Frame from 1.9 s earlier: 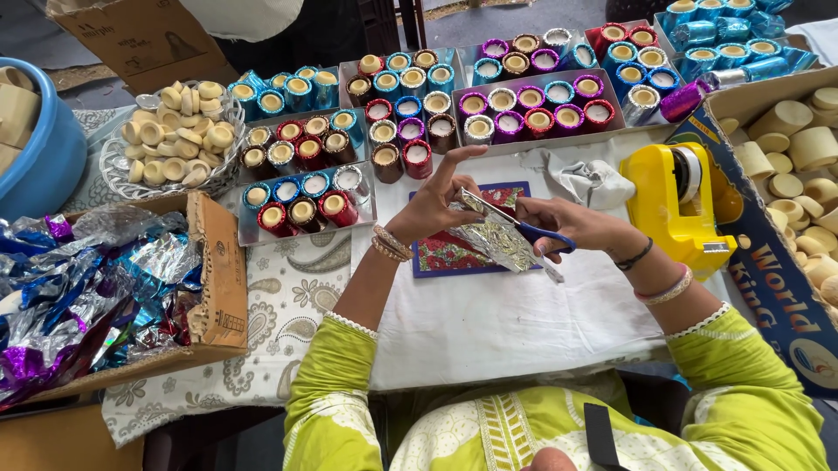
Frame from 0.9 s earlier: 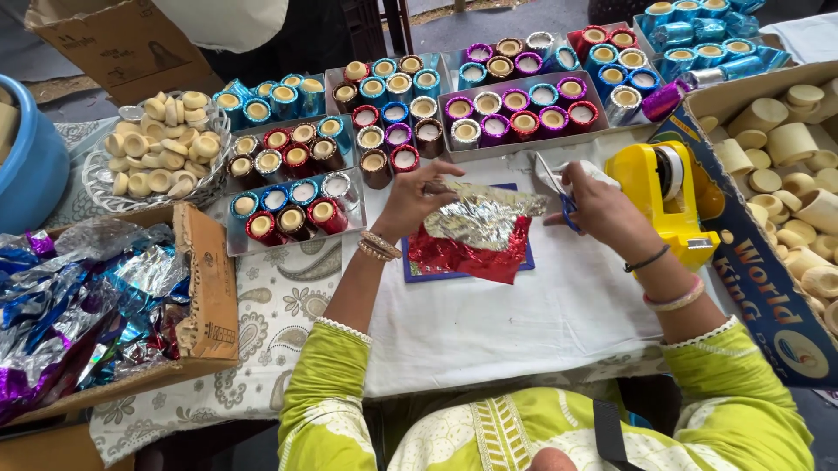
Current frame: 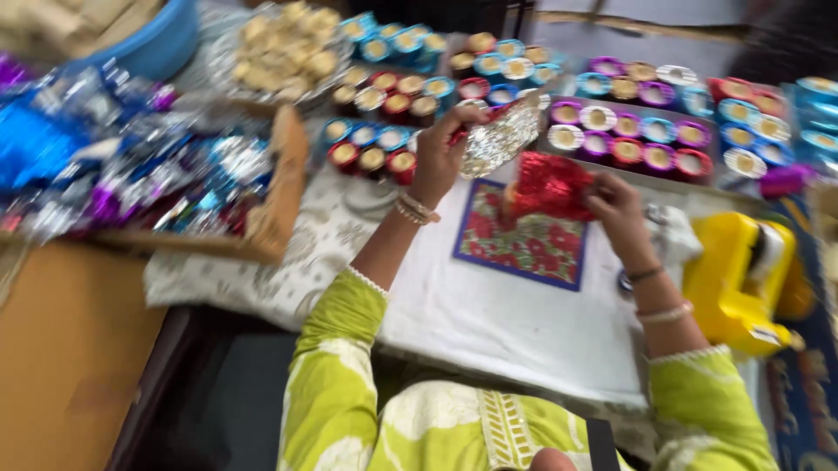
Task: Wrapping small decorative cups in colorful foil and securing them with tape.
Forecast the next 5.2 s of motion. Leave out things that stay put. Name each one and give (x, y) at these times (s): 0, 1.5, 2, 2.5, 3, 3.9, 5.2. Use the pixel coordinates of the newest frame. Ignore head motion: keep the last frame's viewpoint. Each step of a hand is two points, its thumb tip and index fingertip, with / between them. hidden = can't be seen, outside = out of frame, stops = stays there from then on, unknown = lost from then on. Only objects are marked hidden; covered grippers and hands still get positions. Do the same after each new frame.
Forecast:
red and silver foil sheet: (553, 187) (644, 161) (634, 196) (609, 166) (616, 164) (579, 192) (574, 225)
left hand: (468, 131)/(479, 118) (378, 213)/(371, 190) (573, 177)/(576, 119) (543, 138)/(542, 144) (534, 133)/(530, 145) (487, 203)/(490, 197) (526, 188)/(533, 175)
right hand: (588, 198)/(584, 179) (609, 187)/(630, 188) (611, 198)/(614, 187) (628, 173)/(622, 164) (646, 169)/(633, 177) (602, 230)/(603, 223) (602, 258)/(594, 249)

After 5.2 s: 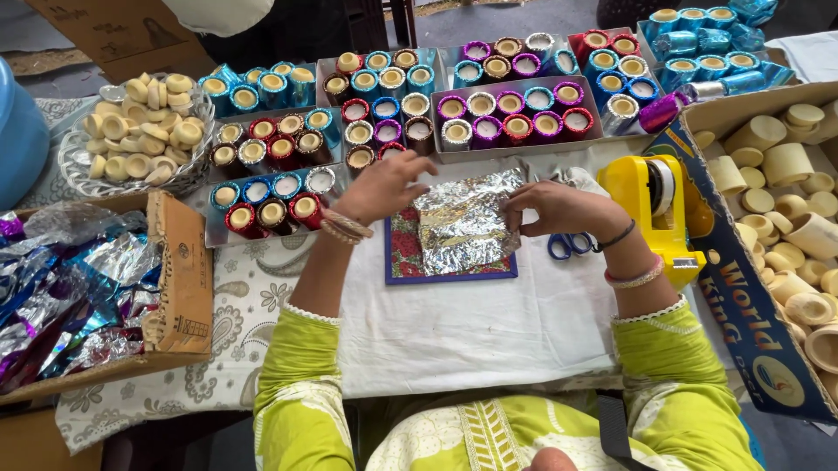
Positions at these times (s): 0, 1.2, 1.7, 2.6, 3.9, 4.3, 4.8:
red and silver foil sheet: (466, 222) (457, 221) (471, 221) (470, 217) (461, 225) (468, 212) (466, 200)
small wooden cup: hidden (412, 187) (462, 216) (463, 214) (464, 211) (461, 210) (456, 215)
left hand: (429, 190)/(433, 174) (423, 200)/(430, 155) (461, 207)/(460, 199) (458, 212)/(453, 200) (454, 213)/(443, 208) (442, 273)/(450, 246) (449, 242)/(443, 236)
right hand: (520, 235)/(510, 229) (479, 250)/(459, 213) (497, 201)/(510, 182) (499, 197)/(509, 177) (468, 217)/(471, 199) (464, 232)/(462, 213) (462, 231)/(464, 222)

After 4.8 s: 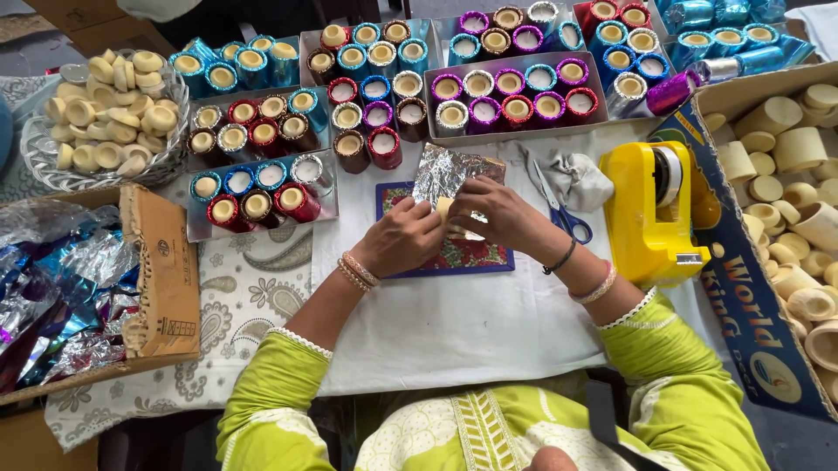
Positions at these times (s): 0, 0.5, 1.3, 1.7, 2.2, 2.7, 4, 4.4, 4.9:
red and silver foil sheet: (458, 194) (453, 192) (454, 199) (448, 203) (448, 201) (451, 199) (458, 209) stops
left hand: (441, 238)/(434, 232) (438, 233)/(440, 207) (442, 208)/(432, 205) (420, 205)/(415, 183) (402, 203)/(408, 185) (446, 222)/(462, 201) (447, 223)/(457, 201) (447, 223)/(449, 218) (454, 228)/(454, 198)
right hand: (455, 226)/(457, 217) (462, 226)/(464, 208) (474, 200)/(478, 192) (470, 201)/(491, 193) (469, 200)/(485, 194) (474, 196)/(479, 188) (469, 200)/(463, 192) (473, 213)/(460, 205) (480, 220)/(459, 214)

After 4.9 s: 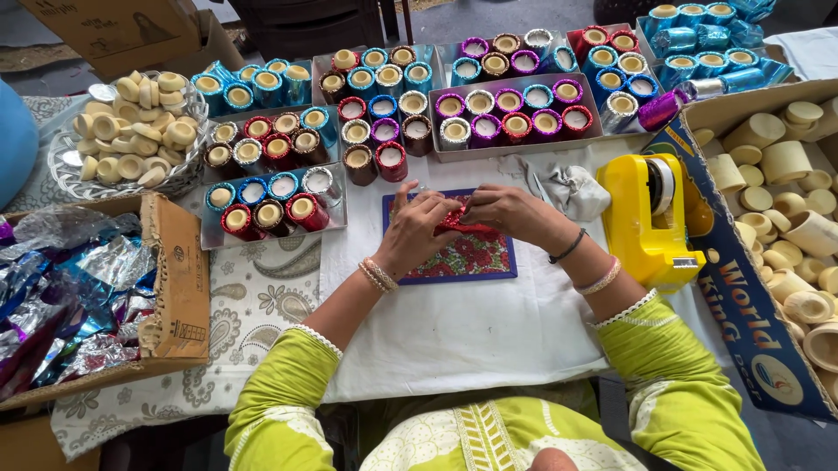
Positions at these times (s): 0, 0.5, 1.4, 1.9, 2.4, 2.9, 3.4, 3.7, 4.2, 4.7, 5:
red and silver foil sheet: (461, 220) (457, 217) (455, 209) (456, 210) (461, 212) (461, 202) stops
piece of clear tape: hidden hidden hidden hidden hidden hidden (673, 230) (681, 232) (682, 222) (679, 253) (684, 267)
left hand: (458, 236)/(458, 208) (461, 226)/(457, 208) (459, 221)/(447, 211) (452, 226)/(445, 216) (450, 231)/(454, 214) (448, 222)/(447, 207) stops
right hand: (483, 229)/(463, 222) (474, 216)/(469, 207) (488, 225)/(463, 215) (484, 222)/(469, 211) (485, 224)/(468, 218) (614, 199)/(621, 198) (686, 241)/(691, 248) (682, 243)/(694, 243) (692, 241)/(698, 241) (686, 263)/(708, 268) (687, 269)/(700, 274)

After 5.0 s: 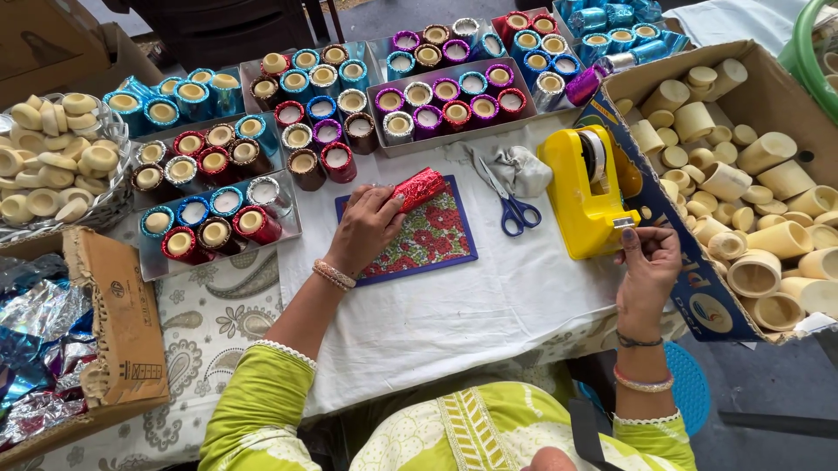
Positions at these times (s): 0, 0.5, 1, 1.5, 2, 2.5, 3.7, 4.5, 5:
piece of clear tape: (625, 229) (627, 230) (552, 241) (425, 185) hidden hidden hidden hidden hidden
right hand: (627, 230)/(639, 233) (630, 232)/(630, 231) (545, 242)/(551, 235) (426, 184)/(425, 183) (423, 186)/(430, 174) (427, 199)/(418, 181) (640, 198)/(646, 199) (662, 215)/(667, 203) (629, 180)/(640, 187)

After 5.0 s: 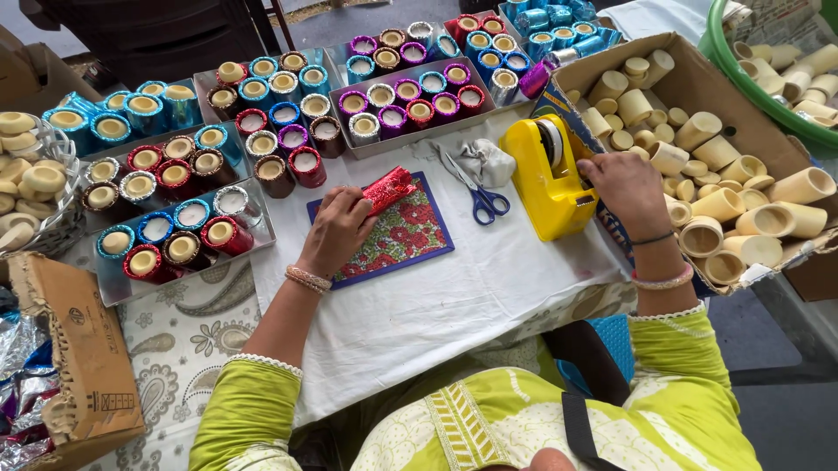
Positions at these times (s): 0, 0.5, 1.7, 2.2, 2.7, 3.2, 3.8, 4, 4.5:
piece of clear tape: hidden (572, 168) (592, 220) (505, 233) (375, 200) hidden hidden hidden hidden
left hand: (375, 219)/(367, 206) (375, 219)/(368, 206) (375, 219)/(367, 207) (373, 219)/(362, 207) (375, 222)/(367, 205) (375, 222)/(368, 197) (375, 221)/(366, 198) (376, 221)/(365, 196) (373, 217)/(361, 188)
right hand: (582, 163)/(592, 169) (579, 172)/(589, 169) (591, 220)/(592, 222) (506, 233)/(509, 232) (378, 203)/(387, 205) (373, 208)/(388, 200) (389, 209)/(394, 196) (380, 207)/(379, 191) (381, 211)/(372, 190)

